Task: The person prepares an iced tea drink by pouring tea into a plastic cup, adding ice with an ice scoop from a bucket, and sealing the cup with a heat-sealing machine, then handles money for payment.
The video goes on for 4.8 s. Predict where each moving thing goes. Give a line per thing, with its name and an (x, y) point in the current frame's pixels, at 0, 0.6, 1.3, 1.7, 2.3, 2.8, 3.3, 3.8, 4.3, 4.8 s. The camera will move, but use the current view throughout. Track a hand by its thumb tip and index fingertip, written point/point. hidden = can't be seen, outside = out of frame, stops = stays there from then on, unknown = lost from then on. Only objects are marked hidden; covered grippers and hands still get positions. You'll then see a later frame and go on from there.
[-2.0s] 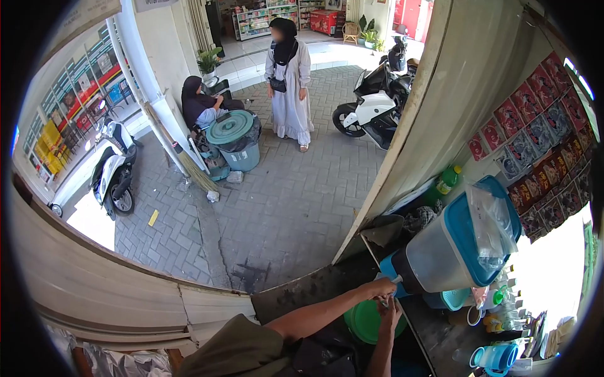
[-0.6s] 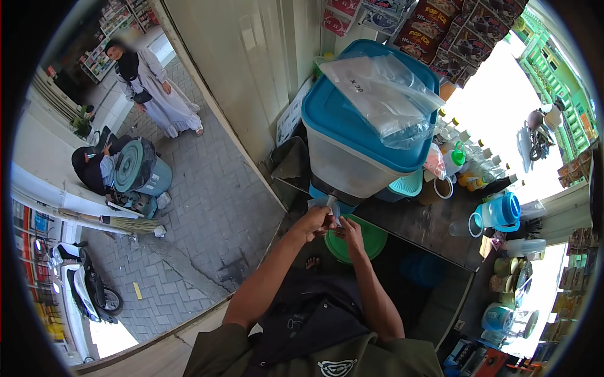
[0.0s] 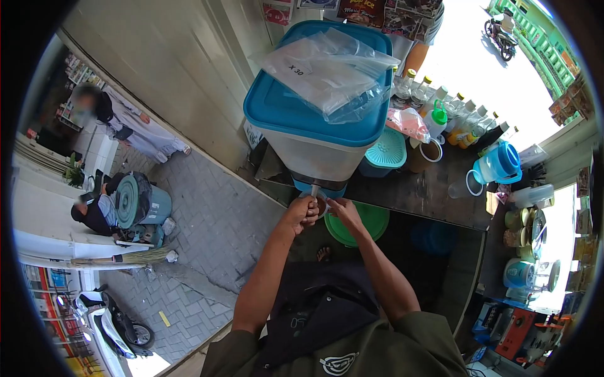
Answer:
clear plastic measuring jug: (318, 205) (317, 205) (318, 207) (317, 207) (317, 209) (318, 209) (316, 209) (370, 229) (523, 202) (492, 186)
left hand: (316, 198)/(308, 206) (315, 198)/(307, 207) (314, 197)/(306, 207) (315, 198)/(306, 207) (315, 196)/(306, 206) (315, 196)/(307, 207) (314, 201)/(311, 215) (290, 268)/(287, 276) (313, 261)/(309, 263) (348, 251)/(343, 255)
right hand: (329, 198)/(330, 207) (330, 199)/(328, 199) (330, 198)/(329, 199) (330, 197)/(331, 203) (330, 198)/(331, 202) (330, 198)/(329, 201) (332, 200)/(332, 204) (385, 227)/(386, 233) (537, 201)/(533, 210) (504, 183)/(506, 187)

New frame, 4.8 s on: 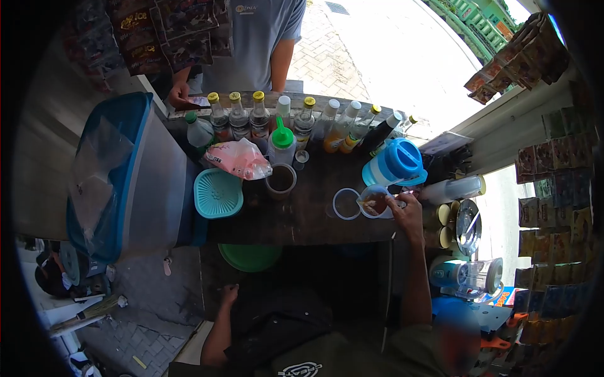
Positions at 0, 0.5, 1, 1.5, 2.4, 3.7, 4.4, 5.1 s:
round green bucket lid: (250, 255) (250, 255) (250, 255) (250, 255) (250, 255) (267, 248) (289, 214) (267, 221)
green ice bucket with white interior: hidden hidden hidden hidden (249, 262) (264, 264) (260, 255) (260, 262)
left hand: (237, 285)/(236, 287) (234, 302)/(234, 305) (229, 307)/(229, 308) (220, 311)/(223, 314) (228, 265)/(224, 264) (226, 267)/(224, 256) (267, 283)/(258, 278) (221, 301)/(214, 303)
right hand: (389, 200)/(396, 201) (368, 199)/(385, 188) (351, 203)/(365, 187) (364, 219)/(375, 215) (275, 226)/(278, 220) (299, 244)/(294, 240) (304, 221)/(310, 213) (251, 254)/(246, 252)

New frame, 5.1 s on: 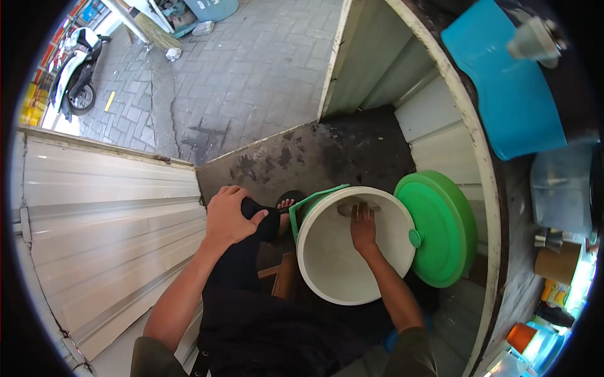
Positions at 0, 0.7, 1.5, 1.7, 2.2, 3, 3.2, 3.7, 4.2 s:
clear plastic drink cup: (528, 340) (528, 340) (528, 340) (528, 340) (528, 340) hidden (560, 320) (166, 200) (208, 244)
metal ice scoop: (353, 208) (380, 255) (335, 242) (350, 240) (363, 295) (361, 276) (350, 262) (340, 247) (329, 236)
left hand: (264, 214)/(248, 196) (276, 210)/(258, 201) (289, 206)/(269, 201) (308, 210)/(284, 203) outside/(489, 371) unknown
right hand: (357, 221)/(357, 210) (382, 267)/(386, 263) (345, 251)/(344, 253) (355, 256)/(353, 259) (364, 302)/(357, 304) (363, 291)/(353, 292) (354, 281)/(358, 275) (339, 254)/(344, 251) (340, 254)/(338, 252)

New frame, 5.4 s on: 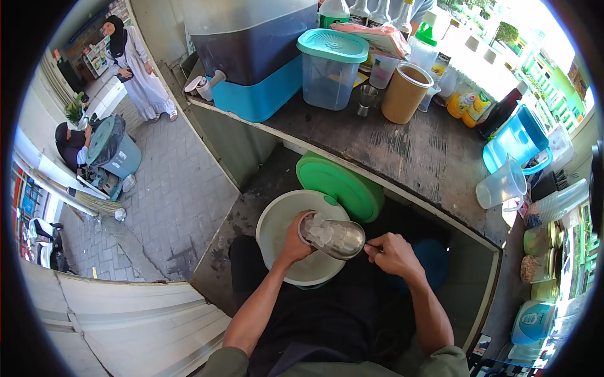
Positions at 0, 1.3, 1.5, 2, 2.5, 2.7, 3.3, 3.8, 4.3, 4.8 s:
clear plastic drink cup: (310, 231) (188, 230) (194, 227) (253, 216) (271, 230) (273, 232) (300, 237) (234, 218) (193, 233) (191, 237)
metal ice scoop: (340, 239) (296, 260) (290, 249) (326, 237) (341, 254) (342, 258) (328, 252) (314, 235) (297, 237) (305, 247)
left hand: (325, 244)/(316, 214) (201, 222)/(180, 220) (209, 220)/(186, 217) (272, 223)/(248, 200) (290, 239)/(269, 216) (292, 242)/(272, 218) (312, 250)/(300, 224) (253, 226)/(230, 201) (211, 232)/(186, 216) (209, 236)/(182, 219)
right hand: (371, 250)/(370, 252) (304, 263)/(307, 265) (304, 256)/(303, 256) (349, 247)/(347, 246) (360, 270)/(358, 270) (362, 275)/(359, 274) (359, 271)/(359, 263) (325, 243)/(331, 245) (299, 241)/(303, 238) (311, 250)/(314, 250)

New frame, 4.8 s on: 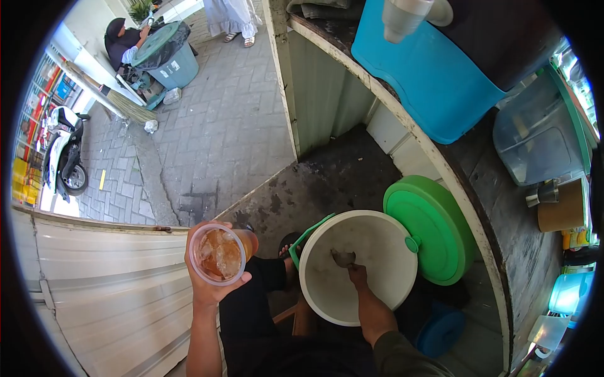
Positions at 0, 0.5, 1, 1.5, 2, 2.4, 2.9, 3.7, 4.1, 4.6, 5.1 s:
clear plastic drink cup: (221, 253) (254, 278) (359, 298) (378, 310) (342, 288) (340, 292) (356, 297) (361, 313) (438, 366) hidden (567, 282)
round green bucket lid: (429, 229) (429, 229) (429, 229) (429, 229) (429, 229) (429, 229) (429, 229) (429, 229) (429, 229) (424, 240) (437, 285)
metal ice scoop: (343, 258) (357, 256) outside outside outside outside outside outside (395, 344) (423, 365) (423, 365)
left hand: (254, 278)/(213, 224) (295, 317)/(245, 245) (375, 329)/(374, 292) (386, 340)/(401, 308) (364, 319)/(357, 284) (359, 326)/(354, 286) (369, 326)/(372, 294) (380, 349)/(393, 314) outside/(477, 360) unknown
right hand: (348, 266)/(351, 265) (364, 268)/(362, 263) (440, 365)/(437, 359) (421, 376)/(420, 366) outside/(421, 370) outside/(409, 372) outside/(415, 375) outside/(422, 374) (375, 324)/(376, 319) (455, 279)/(487, 275) (487, 310)/(491, 307)

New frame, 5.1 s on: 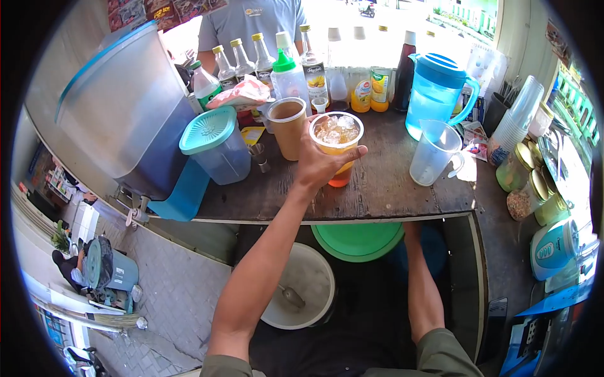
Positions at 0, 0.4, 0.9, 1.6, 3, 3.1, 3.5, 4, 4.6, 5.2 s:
clear plastic drink cup: (337, 144) (335, 145) (335, 145) (335, 145) (335, 145) (335, 145) (335, 145) (336, 147) hidden (532, 361)
round green bucket lid: (359, 239) (290, 289) (289, 286) (259, 259) hidden hidden hidden hidden hidden hidden
green ice bucket with white interior: (294, 287) (294, 287) (286, 297) (270, 273) hidden hidden hidden hidden hidden hidden
left hand: (367, 152)/(329, 119) (266, 298)/(253, 295) (279, 322)/(285, 322) (255, 290)/(251, 281) (315, 230)/(312, 240) (313, 206)/(317, 223) (284, 117)/(305, 143) (307, 98)/(322, 128) unknown
right hand: (399, 209)/(405, 202) (333, 281)/(337, 278) (329, 290)/(335, 287) (297, 274)/(300, 277) unknown

